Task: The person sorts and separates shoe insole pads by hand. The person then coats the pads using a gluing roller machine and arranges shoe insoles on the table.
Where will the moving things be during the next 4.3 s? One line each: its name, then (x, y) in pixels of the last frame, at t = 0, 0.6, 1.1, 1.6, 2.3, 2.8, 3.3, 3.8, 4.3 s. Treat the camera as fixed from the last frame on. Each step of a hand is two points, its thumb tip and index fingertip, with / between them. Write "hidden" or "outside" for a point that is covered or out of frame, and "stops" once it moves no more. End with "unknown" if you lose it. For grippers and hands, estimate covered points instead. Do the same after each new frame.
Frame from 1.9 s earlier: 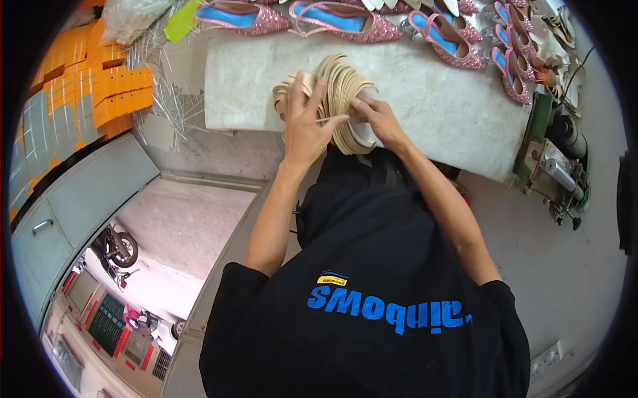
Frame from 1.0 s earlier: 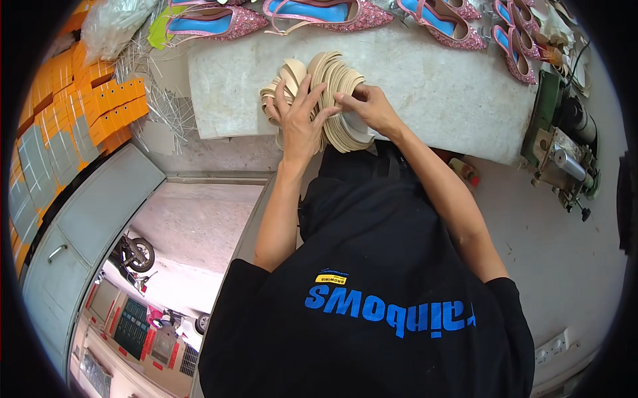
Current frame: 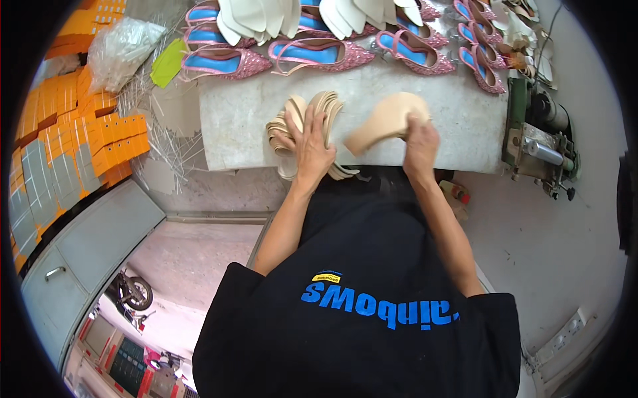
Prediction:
stack of cream insole pads: (389, 119) (475, 203) (494, 225) (488, 235) (465, 224) (405, 177) (409, 185) (450, 222) (463, 232)
curled cream insole pad: hidden hidden hidden hidden (459, 219) (445, 158) (431, 120) hidden hidden
left hand: (330, 144)/(323, 114) (492, 241)/(470, 162) (508, 213)/(492, 207) (500, 239)/(490, 208) (475, 228)/(473, 198) (410, 169)/(416, 141) (415, 176)/(412, 136) (464, 249)/(449, 166) (468, 237)/(450, 179)
right hand: (413, 114)/(406, 115) (505, 213)/(502, 187) (511, 224)/(514, 209) (494, 257)/(509, 218) (492, 212)/(504, 202) (472, 184)/(483, 149) (423, 132)/(428, 123) (471, 222)/(472, 182) (489, 216)/(500, 194)

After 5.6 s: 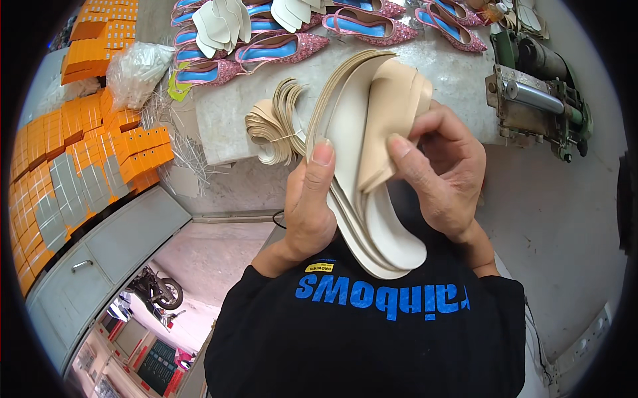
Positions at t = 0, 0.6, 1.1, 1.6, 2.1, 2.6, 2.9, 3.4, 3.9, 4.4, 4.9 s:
stack of cream insole pads: (354, 159) (379, 156) (382, 146) (369, 126) (375, 101) (441, 101) (401, 88) (379, 137) (391, 144) (386, 136) (380, 160)
thin bunch of cream insole pads: hidden hidden hidden hidden hidden (342, 109) (351, 100) stops
right hand: (387, 149)/(393, 140) (376, 158)/(397, 140) (389, 155)/(387, 130) (350, 146)/(367, 114) (362, 105)/(370, 94) (451, 104)/(459, 112) (389, 119)/(389, 97) (418, 124)/(452, 89) (417, 124)/(406, 120) (403, 113)/(387, 99) (425, 107)/(403, 106)

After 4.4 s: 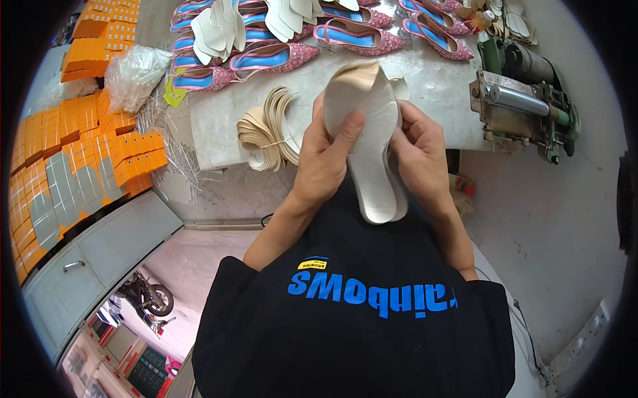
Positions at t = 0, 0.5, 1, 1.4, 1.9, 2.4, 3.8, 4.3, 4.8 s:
stack of cream insole pads: (367, 139) (357, 160) (372, 142) (370, 125) (376, 140) (345, 121) (390, 112) stops
thin bunch of cream insole pads: (336, 106) (336, 106) (336, 106) (336, 106) (336, 106) hidden (335, 127) (329, 124) (308, 104)
left hand: (356, 116)/(353, 94) (352, 127)/(367, 95) (373, 121)/(365, 86) (367, 128)/(375, 64) (369, 138)/(376, 86) (319, 92)/(311, 77) (343, 123)/(323, 114) (294, 137)/(247, 136) (272, 148)/(276, 122)
right hand: (385, 118)/(370, 105) (404, 111)/(385, 111) (414, 120)/(436, 80) (379, 131)/(376, 122) (384, 133)/(386, 117) (435, 149)/(430, 147) (401, 116)/(414, 105) (331, 129)/(327, 110) (313, 138)/(299, 122)

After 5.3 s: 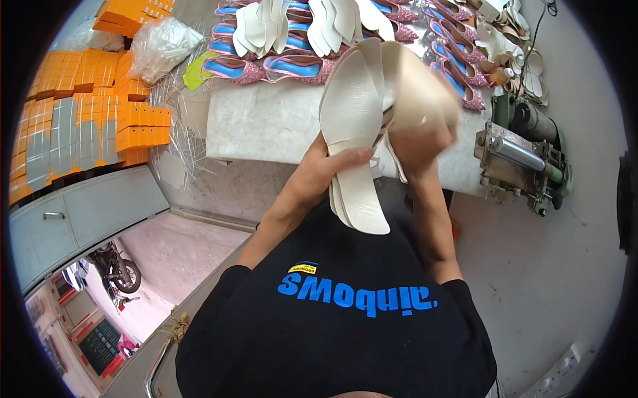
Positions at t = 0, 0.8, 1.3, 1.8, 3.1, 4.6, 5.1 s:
rubber-banded bundle of beige insole pads: (357, 129) (320, 114) (289, 128) (287, 132) (295, 135) (289, 129) (305, 133)
thick stack of cream insole pads: hidden hidden hidden hidden hidden (305, 141) (368, 99)
left hand: (367, 151)/(363, 126) (358, 147)/(293, 87) (303, 136)/(294, 143) (311, 137)/(300, 139) (297, 139)/(290, 123) (299, 133)/(298, 124) (304, 132)/(300, 132)
right hand: (409, 99)/(415, 74) (352, 150)/(395, 94) (312, 128)/(319, 110) (299, 123)/(297, 109) (301, 127)/(307, 120) (316, 137)/(300, 125) (369, 104)/(359, 106)

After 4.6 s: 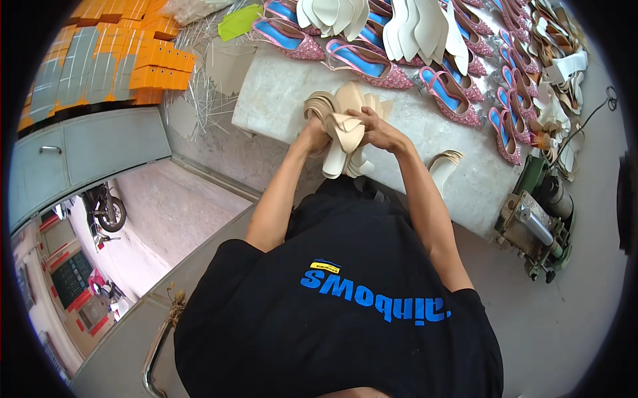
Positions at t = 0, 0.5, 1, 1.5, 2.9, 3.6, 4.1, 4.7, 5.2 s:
rubber-banded bundle of beige insole pads: (329, 119) (345, 129) (297, 110) stops
thick stack of cream insole pads: (344, 139) (426, 125) (325, 124) (392, 175) (412, 241) (408, 245) (399, 241) (341, 165) (320, 156)
small stack of cream insole pads: hidden hidden hidden hidden hidden (443, 226) (442, 225) (405, 159) (400, 138)
left hand: (339, 127)/(339, 117) (346, 129)/(339, 126) (303, 116)/(286, 118) (393, 193)/(392, 107) (426, 238)/(436, 201) (434, 251)/(445, 197) (420, 223)/(440, 202) (344, 144)/(346, 132) (317, 134)/(322, 119)
right hand: (357, 139)/(344, 121) (427, 131)/(414, 127) (335, 110)/(325, 111) (400, 178)/(389, 147) (443, 241)/(461, 224) (433, 242)/(448, 234) (424, 241)/(443, 229) (403, 189)/(402, 167) (370, 138)/(372, 114)

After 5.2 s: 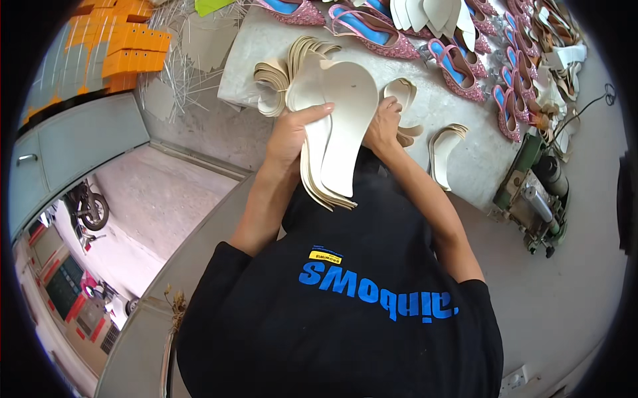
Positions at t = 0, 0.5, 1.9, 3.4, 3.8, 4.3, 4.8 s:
thick stack of cream insole pads: (331, 129) (367, 145) (397, 166) (290, 113) (335, 106) (347, 118) (465, 172)
small stack of cream insole pads: (401, 109) hidden hidden (385, 112) (385, 112) (385, 112) hidden
single beige insole pad: hidden hidden (479, 148) (441, 185) (458, 250) (437, 234) hidden
left hand: (328, 104)/(331, 88) (372, 130)/(383, 98) (413, 146)/(418, 137) (270, 67)/(302, 61) (314, 63)/(349, 65) (355, 75)/(365, 75) (470, 155)/(469, 153)
right hand: (370, 110)/(372, 85) (425, 106)/(421, 88) (485, 157)/(505, 143) (447, 186)/(452, 192) (455, 248)/(456, 247) (425, 248)/(427, 248) (461, 200)/(483, 178)

